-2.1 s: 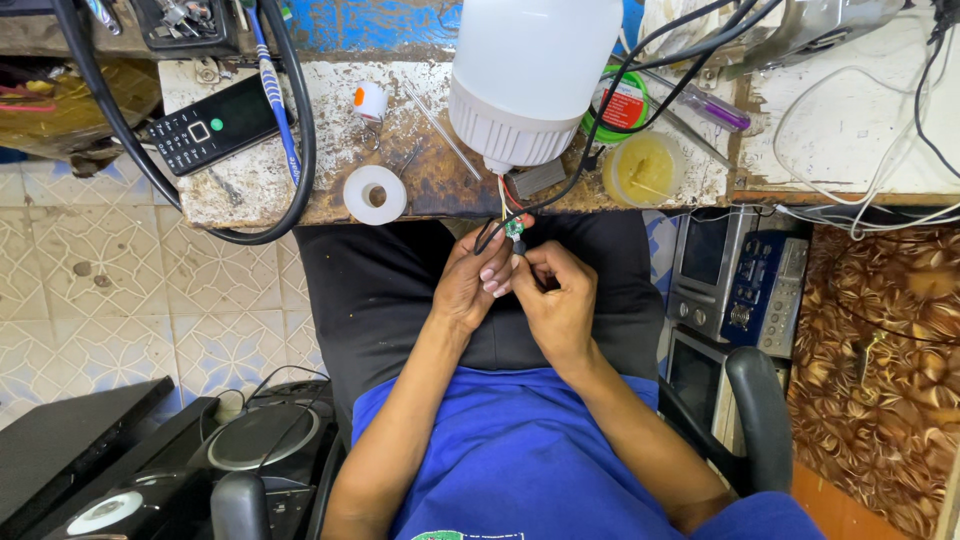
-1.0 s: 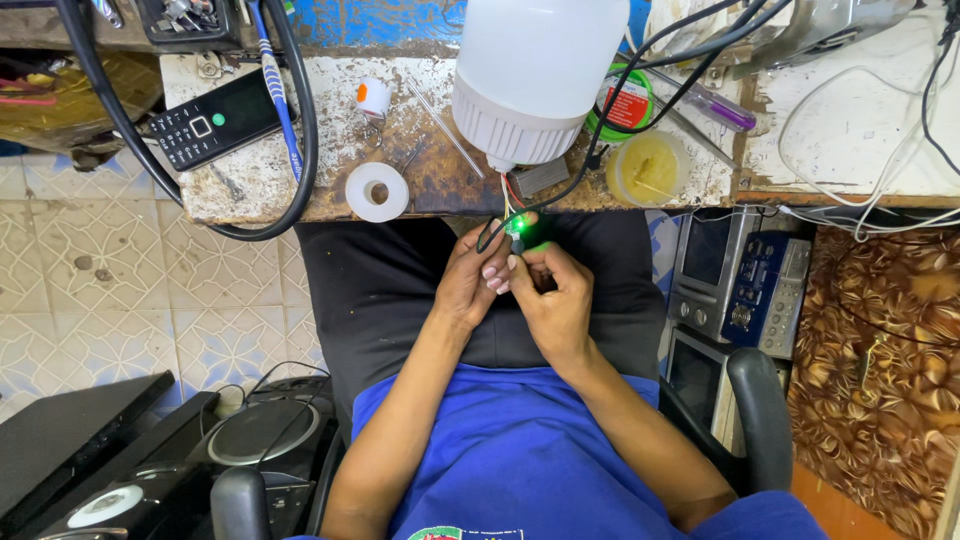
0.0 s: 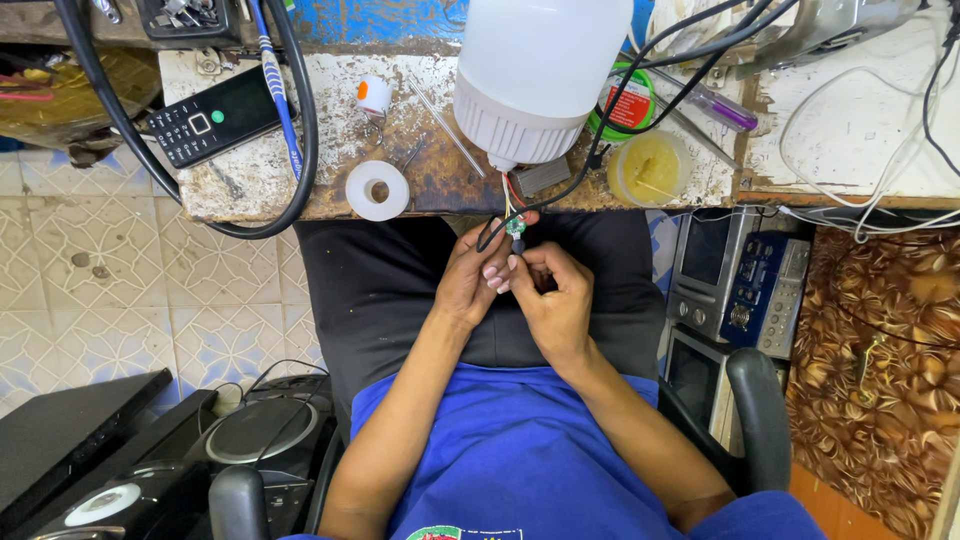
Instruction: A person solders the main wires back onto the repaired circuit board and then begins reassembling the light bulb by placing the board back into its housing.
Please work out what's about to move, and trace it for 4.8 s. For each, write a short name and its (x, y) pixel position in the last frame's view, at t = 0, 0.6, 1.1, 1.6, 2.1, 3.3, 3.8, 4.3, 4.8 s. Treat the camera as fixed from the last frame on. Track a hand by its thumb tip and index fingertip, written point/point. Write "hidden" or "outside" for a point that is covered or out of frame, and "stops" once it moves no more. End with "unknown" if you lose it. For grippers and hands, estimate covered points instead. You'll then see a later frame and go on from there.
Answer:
thin black charging cable: (582, 172) (582, 172) (577, 165) (576, 170) (577, 170) (575, 168) (576, 167) (575, 167) (568, 154)
left hand: (504, 226)/(502, 254) (503, 233)/(500, 255) (502, 230)/(494, 256) (505, 224)/(495, 255) (504, 223)/(495, 254) (502, 223)/(497, 253) (502, 224)/(504, 251) (503, 222)/(498, 252) (497, 222)/(535, 230)

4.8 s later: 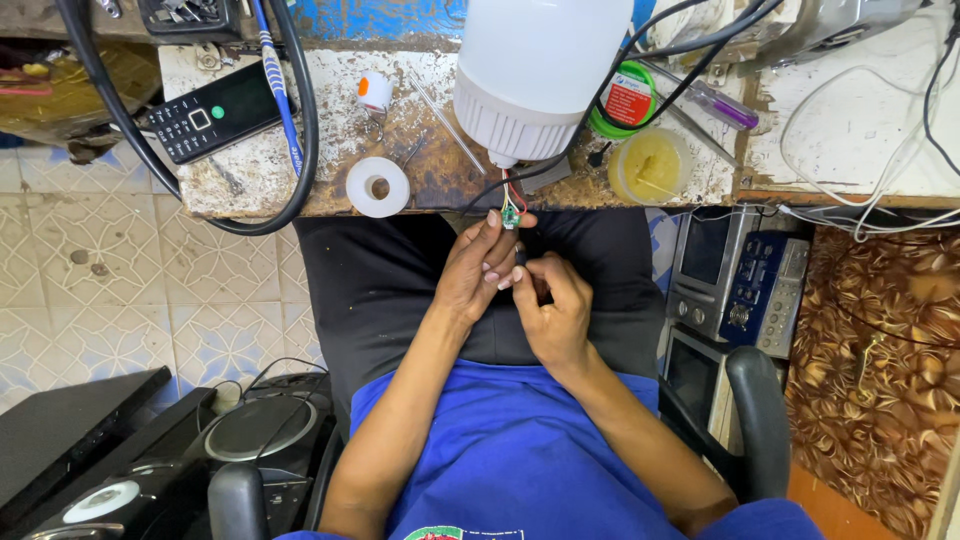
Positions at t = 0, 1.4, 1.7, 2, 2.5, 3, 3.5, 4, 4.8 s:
large white LED bulb: (535, 64) (535, 64) (535, 64) (545, 67) (545, 78) (521, 65) (537, 59) (478, 218) (633, 359)
thin black charging cable: (570, 152) (602, 158) stops
small grey box: (545, 172) (622, 197) (811, 156) (802, 152) (781, 145) stops
left hand: (499, 219)/(536, 228) (463, 221)/(475, 208) (489, 198)/(482, 179) (519, 169)/(480, 167) (522, 175)/(484, 165) (492, 148)/(459, 141) (471, 133)/(453, 135) (391, 250)/(363, 230) (566, 328)/(528, 323)
right hand: (521, 275)/(522, 285) (620, 227)/(662, 217) (795, 184)/(843, 190) (800, 171)/(833, 178) (764, 174)/(808, 168) (755, 198)/(802, 187) (759, 204)/(812, 190) (784, 251)/(830, 241) (536, 378)/(596, 277)

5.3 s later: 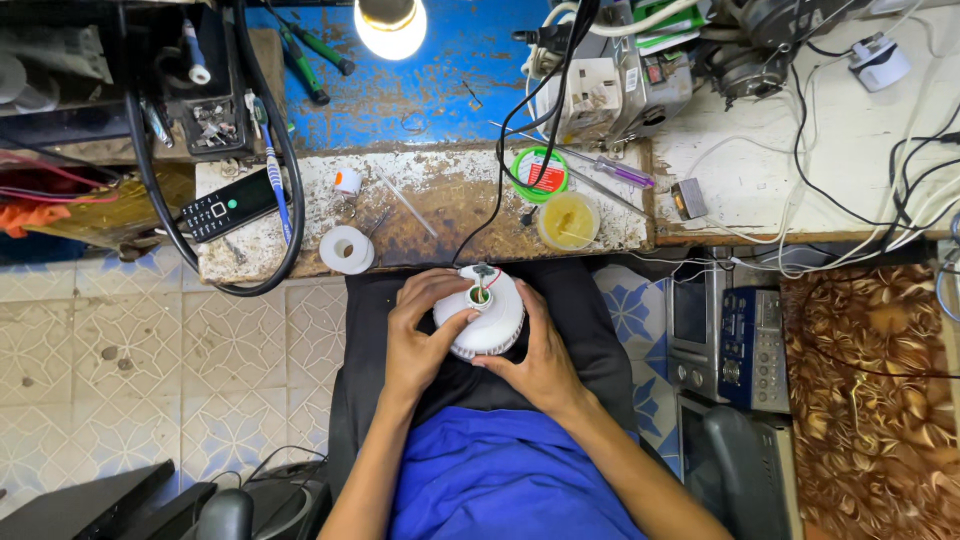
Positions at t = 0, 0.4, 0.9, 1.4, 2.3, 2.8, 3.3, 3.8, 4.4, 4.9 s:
large white LED bulb: (482, 314) (473, 323) (463, 347) (472, 331) (461, 329) (466, 328) stops
small green circuit board: (483, 270) (463, 273) (438, 276) (425, 258) (418, 253) (424, 254) (442, 263) (438, 260) (443, 261) (428, 259)
purple-handled screwdriver: (603, 164) (603, 164) (603, 164) (642, 169) (605, 319) (607, 322) (607, 348) (604, 351) (608, 343) (603, 341)
left hand: (480, 317)/(471, 292) (482, 327)/(468, 301) (459, 347)/(483, 322) (477, 322)/(466, 300) (452, 315)/(465, 290) (458, 312)/(464, 290) (466, 320)/(467, 294) (463, 319)/(463, 293) stops
right hand: (476, 369)/(521, 292) (510, 343)/(524, 301) (636, 203)/(644, 174) (684, 203)/(691, 183) (664, 336)/(659, 327) (666, 339)/(665, 330) (643, 364)/(637, 345) (642, 380)/(629, 356) (635, 382)/(661, 338) (645, 362)/(636, 342)

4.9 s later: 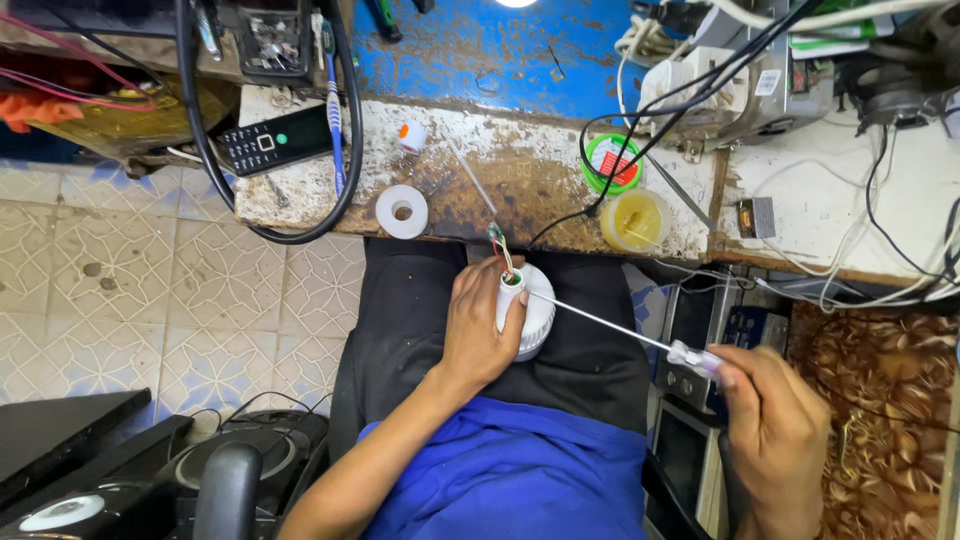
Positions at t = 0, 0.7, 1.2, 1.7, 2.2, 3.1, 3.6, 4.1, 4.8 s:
large white LED bulb: (525, 312) (523, 314) (522, 312) (526, 311) (512, 304) (551, 311) (504, 307) (470, 304) (531, 325)
small green circuit board: (495, 233) (500, 233) (504, 227) (499, 213) (524, 231) (565, 262) hidden hidden (548, 239)
purple-handled screwdriver: (677, 353) (682, 355) (674, 342) (706, 335) (713, 341) (796, 329) (753, 333) (724, 345) (693, 355)
left hand: (522, 303)/(521, 272) (516, 305)/(532, 296) (515, 295)/(523, 286) (509, 276)/(512, 267) (512, 171)/(513, 161) (538, 315)/(541, 289) unknown
right hand: (728, 383)/(715, 359) (732, 384)/(731, 350) (720, 381)/(710, 362) (752, 377)/(744, 365) (754, 383)/(746, 371) (839, 380)/(827, 370) (789, 362)/(776, 343) (746, 367)/(756, 350) (722, 374)/(741, 376)

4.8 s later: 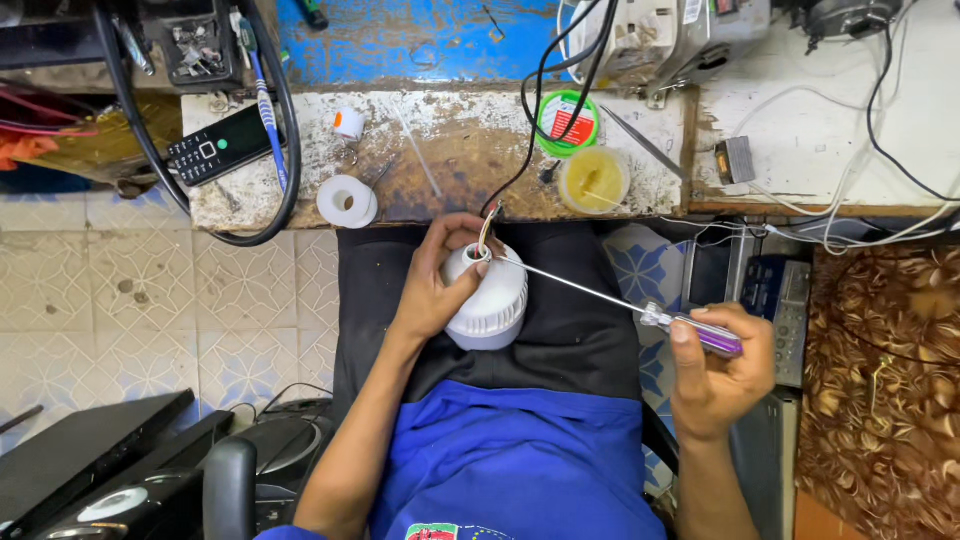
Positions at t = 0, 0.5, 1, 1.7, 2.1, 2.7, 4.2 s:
large white LED bulb: (486, 299) (484, 297) (501, 300) (537, 304) (529, 310) (515, 309) (488, 286)
small green circuit board: (494, 208) (494, 212) (508, 215) (507, 217) (507, 218) (489, 212) (477, 219)
purple-handled screwdriver: (650, 314) (652, 314) (662, 325) (684, 316) (664, 314) (669, 319) (629, 298)
left hand: (493, 276)/(487, 233) (490, 275)/(485, 235) (501, 277)/(480, 267) (515, 279)/(519, 274) (502, 275)/(506, 274) (492, 268)/(489, 267) (473, 264)/(483, 253)
right hand: (683, 331)/(707, 331) (689, 325)/(711, 328) (702, 350)/(686, 331) (718, 357)/(712, 316) (680, 347)/(689, 309) (681, 344)/(684, 321) (675, 330)/(674, 308)

